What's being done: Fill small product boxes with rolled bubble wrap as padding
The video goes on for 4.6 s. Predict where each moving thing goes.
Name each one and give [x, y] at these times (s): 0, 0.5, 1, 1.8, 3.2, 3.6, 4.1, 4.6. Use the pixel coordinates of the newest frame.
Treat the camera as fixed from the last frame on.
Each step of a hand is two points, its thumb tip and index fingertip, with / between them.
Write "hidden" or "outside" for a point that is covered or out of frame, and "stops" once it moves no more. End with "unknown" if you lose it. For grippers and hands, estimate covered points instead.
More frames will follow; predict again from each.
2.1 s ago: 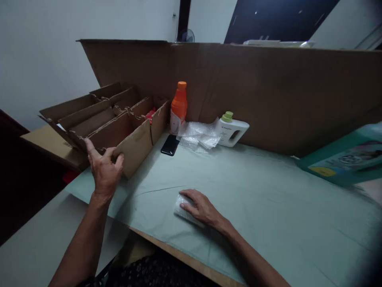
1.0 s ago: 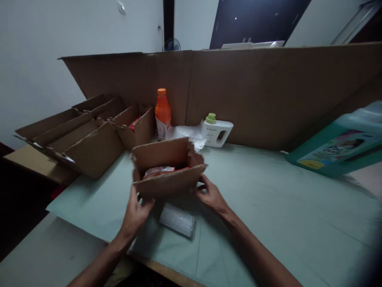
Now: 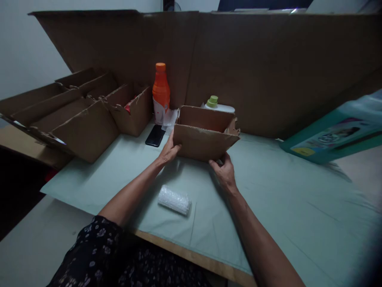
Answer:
long bubble wrap strip: [174, 200] [174, 200] [170, 193] [191, 188] [196, 189] [192, 188] [195, 185] [195, 185]
left hand: [180, 146]/[177, 127] [166, 179]/[169, 166] [151, 197]/[162, 194] [137, 189]/[145, 186] [146, 176]/[145, 175] [166, 184]/[171, 181] [172, 161]/[173, 148] [179, 160]/[176, 141]
right hand: [210, 160]/[217, 148] [204, 191]/[202, 179] [210, 203]/[203, 192] [214, 187]/[215, 190] [238, 201]/[243, 196] [188, 191]/[180, 183] [234, 177]/[237, 167] [216, 159]/[219, 156]

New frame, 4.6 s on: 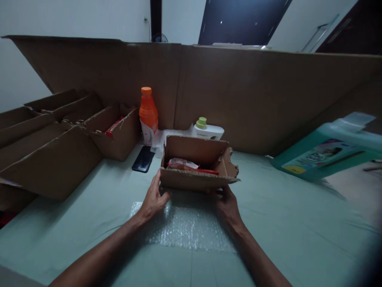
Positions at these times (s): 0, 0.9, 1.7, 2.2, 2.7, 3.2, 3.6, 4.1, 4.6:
long bubble wrap strip: [185, 227] [188, 230] [184, 281] [186, 274] [188, 234] [184, 235] [179, 236] [178, 239] [178, 247]
left hand: [168, 191]/[164, 168] [147, 229]/[156, 223] [154, 196]/[157, 194] outside/[168, 253] [171, 244]/[175, 216] [171, 279]/[178, 246] [167, 253]/[172, 229] [168, 240]/[170, 219] [164, 257]/[152, 225]
right hand: [209, 188]/[211, 183] [236, 238]/[231, 227] outside outside [216, 284]/[210, 261] [196, 274]/[185, 265] [193, 278]/[185, 260] [189, 265]/[186, 243] [188, 258]/[183, 244]

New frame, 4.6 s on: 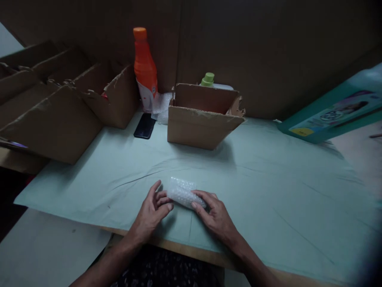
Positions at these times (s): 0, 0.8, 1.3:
open cardboard box with assorted snack packets: [202, 119] [207, 119] [201, 167]
long bubble wrap strip: [184, 194] [219, 201] [304, 178]
left hand: [172, 201]/[159, 181] [187, 119]/[194, 109] [170, 178]/[181, 178]
right hand: [192, 202]/[188, 193] [230, 198]/[227, 195] [309, 182]/[299, 158]

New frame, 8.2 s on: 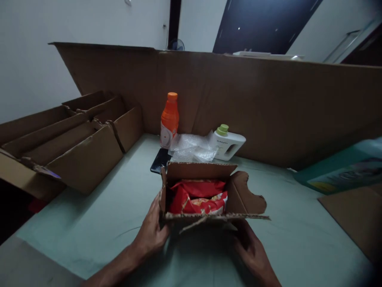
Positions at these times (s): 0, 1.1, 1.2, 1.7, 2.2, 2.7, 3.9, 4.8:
open cardboard box with red packets: [200, 196] [195, 190] [194, 190] [204, 177] [213, 173] stops
short bubble wrap strip: hidden [275, 242] [287, 247] [287, 247] [269, 240] [198, 257] [212, 260] outside
right hand: [231, 236]/[226, 218] [307, 282]/[302, 263] [313, 283]/[315, 257] [229, 202]/[225, 189] [267, 252]/[255, 245] [225, 271]/[217, 255] [244, 259]/[241, 241] outside

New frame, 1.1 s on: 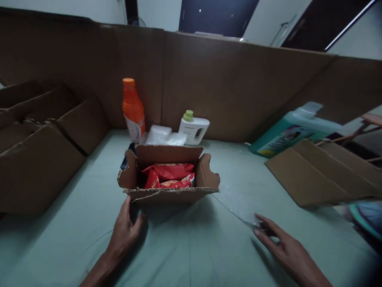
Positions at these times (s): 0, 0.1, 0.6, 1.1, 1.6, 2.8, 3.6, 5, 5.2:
open cardboard box with red packets: [170, 177] [169, 177] [174, 163] [178, 157] stops
short bubble wrap strip: [234, 204] [242, 205] [242, 205] [230, 204] [169, 238] [185, 235] [170, 268] [166, 226] [163, 227]
right hand: [255, 226]/[253, 213] [258, 226]/[261, 206] [198, 180]/[195, 170] [230, 213]/[221, 210] [196, 240]/[189, 229] [214, 224]/[211, 210] outside/[185, 258] [176, 243]/[169, 240] [176, 234]/[171, 224]

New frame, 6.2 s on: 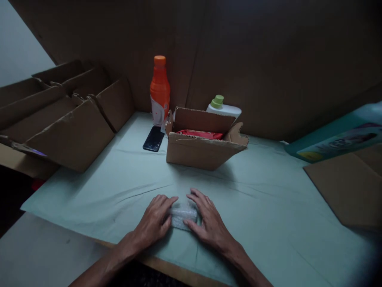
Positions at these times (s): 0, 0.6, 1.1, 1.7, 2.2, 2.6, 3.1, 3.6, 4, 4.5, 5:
open cardboard box with red packets: [202, 141] [202, 141] [202, 141] [202, 141] [204, 140] [204, 139] [201, 140] [202, 144] [214, 167] [217, 180] [370, 276]
short bubble wrap strip: [183, 216] [177, 218] [178, 220] [205, 212] [248, 147] [179, 140] [178, 138] [177, 135] stops
left hand: [167, 215]/[179, 201] [175, 225]/[177, 194] [171, 221]/[174, 196] [188, 172]/[194, 143] [174, 151]/[182, 150] [173, 152]/[182, 150] [173, 154]/[174, 129] [178, 156]/[170, 134] [181, 185]/[175, 166] [184, 203]/[179, 182] [285, 258]/[287, 218]
right hand: [186, 219]/[186, 199] [184, 225]/[179, 211] [183, 221]/[181, 214] [214, 210]/[212, 211] [255, 144]/[253, 139] [181, 136]/[181, 136] [182, 133]/[184, 130] [218, 159]/[221, 155] [233, 185]/[232, 186] [241, 208]/[241, 206] outside

